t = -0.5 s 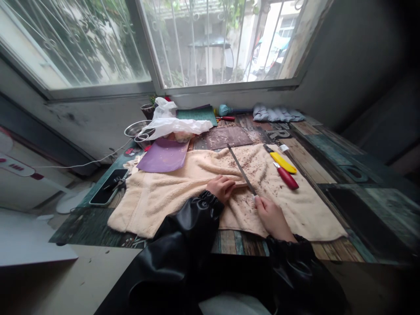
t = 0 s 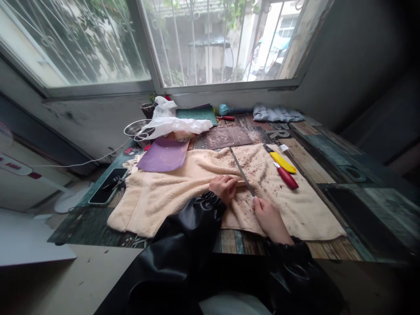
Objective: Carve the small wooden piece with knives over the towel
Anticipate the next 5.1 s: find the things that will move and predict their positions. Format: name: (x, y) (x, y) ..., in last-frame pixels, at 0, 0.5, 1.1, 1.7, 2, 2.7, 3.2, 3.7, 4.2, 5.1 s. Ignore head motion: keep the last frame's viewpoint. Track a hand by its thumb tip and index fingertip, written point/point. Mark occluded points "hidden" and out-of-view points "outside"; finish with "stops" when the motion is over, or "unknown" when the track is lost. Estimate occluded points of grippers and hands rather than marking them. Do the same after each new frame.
left hand: (235, 186)/(238, 183) (236, 185)/(239, 183) (237, 186)/(241, 175) (229, 182)/(234, 179) (226, 177)/(221, 188) (228, 178)/(223, 188) (229, 178)/(222, 189) (238, 184)/(238, 183) stops
right hand: (255, 199)/(252, 209) (255, 203)/(252, 212) (253, 199)/(250, 207) (253, 200)/(250, 210) (254, 201)/(250, 210) (253, 202)/(250, 211) (253, 202)/(249, 211) (252, 200)/(249, 209) (250, 194)/(248, 202) (249, 192)/(246, 200)

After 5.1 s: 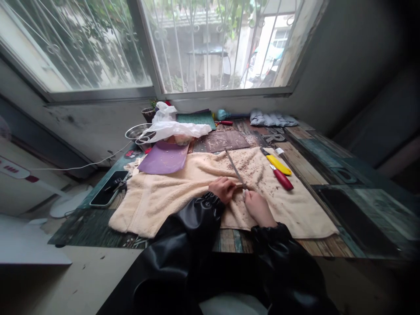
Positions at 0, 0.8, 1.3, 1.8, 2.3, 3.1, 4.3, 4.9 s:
left hand: (237, 187)/(235, 187) (236, 186)/(233, 186) (235, 184)/(232, 185) (218, 163)/(218, 165) (224, 159)/(221, 157) (217, 166)/(214, 161) (235, 185)/(232, 185) (234, 185)/(230, 185)

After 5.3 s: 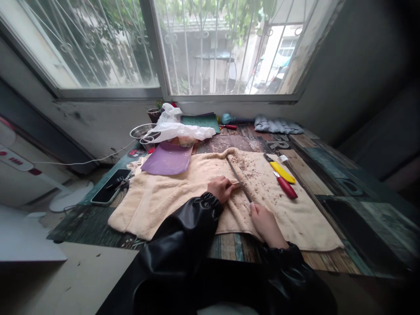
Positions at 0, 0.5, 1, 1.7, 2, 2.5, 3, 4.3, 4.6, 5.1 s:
left hand: (235, 187)/(231, 188) (235, 186)/(231, 187) (236, 187)/(232, 188) (240, 194)/(236, 193) (239, 193)/(235, 193) (237, 189)/(232, 190) (237, 189)/(232, 190) (238, 190)/(233, 190) (236, 187)/(231, 188) (235, 186)/(230, 188)

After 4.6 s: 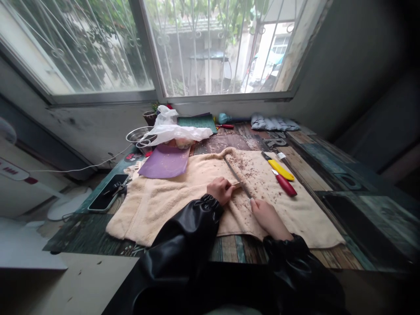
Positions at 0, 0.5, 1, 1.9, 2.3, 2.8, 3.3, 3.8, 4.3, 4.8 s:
long metal file: (241, 181) (240, 181) (237, 179) (241, 181) (240, 182) (239, 179) (244, 184) (239, 178) (247, 192) (239, 178)
right hand: (250, 200)/(249, 210) (251, 200)/(250, 211) (247, 196)/(247, 206) (251, 201)/(250, 210) (252, 199)/(251, 209) (249, 198)/(248, 205) (253, 205)/(251, 213) (248, 196)/(247, 204) (262, 216)/(261, 228) (247, 194)/(246, 202)

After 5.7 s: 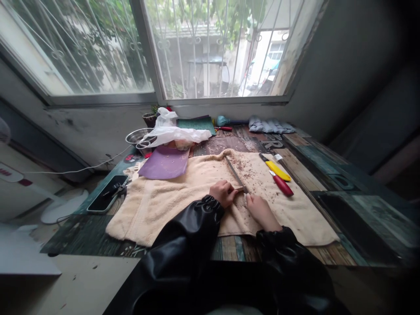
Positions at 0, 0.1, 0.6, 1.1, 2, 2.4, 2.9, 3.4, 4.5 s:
long metal file: (238, 179) (238, 179) (243, 187) (243, 188) (245, 190) (241, 184) (244, 187) (239, 180) (241, 184)
right hand: (247, 196)/(246, 204) (247, 196)/(246, 204) (254, 207)/(253, 218) (253, 208)/(253, 219) (257, 212)/(256, 223) (251, 203)/(250, 212) (253, 207)/(252, 217) (249, 199)/(247, 209) (250, 203)/(249, 212)

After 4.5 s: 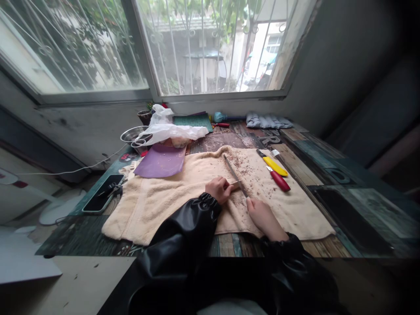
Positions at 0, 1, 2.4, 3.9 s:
right hand: (247, 199)/(246, 208) (253, 207)/(252, 217) (249, 201)/(247, 209) (249, 197)/(248, 208)

